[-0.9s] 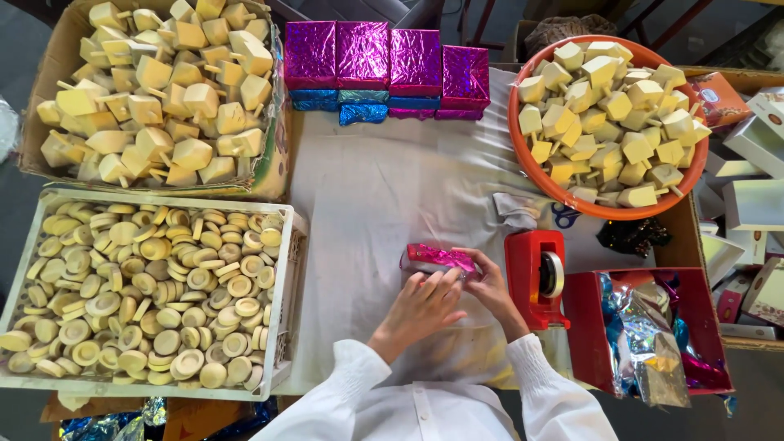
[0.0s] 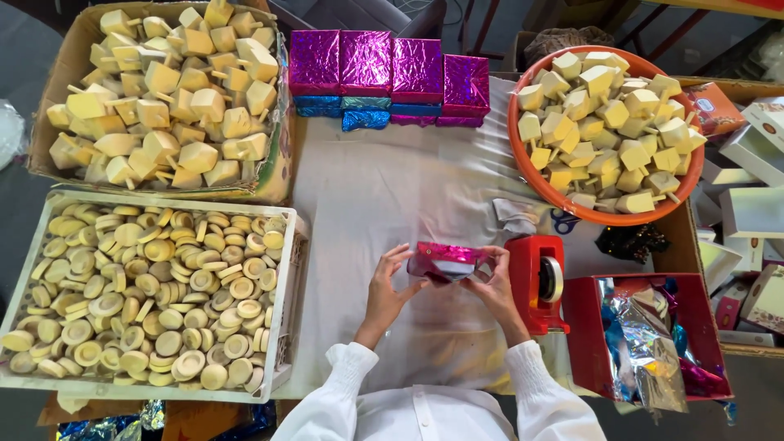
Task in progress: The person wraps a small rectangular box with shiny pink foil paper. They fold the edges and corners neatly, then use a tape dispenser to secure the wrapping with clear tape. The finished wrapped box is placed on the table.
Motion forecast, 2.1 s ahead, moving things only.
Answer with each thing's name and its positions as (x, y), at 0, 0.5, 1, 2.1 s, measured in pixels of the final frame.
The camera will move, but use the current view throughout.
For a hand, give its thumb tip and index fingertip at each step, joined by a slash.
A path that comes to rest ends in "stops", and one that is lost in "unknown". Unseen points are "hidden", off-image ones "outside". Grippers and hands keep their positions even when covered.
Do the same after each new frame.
left hand: (427, 281)/(408, 247) (425, 279)/(417, 260) (428, 280)/(428, 265) (434, 269)/(425, 263)
right hand: (456, 282)/(480, 247) (458, 281)/(471, 260) (457, 282)/(462, 262) (456, 268)/(474, 239)

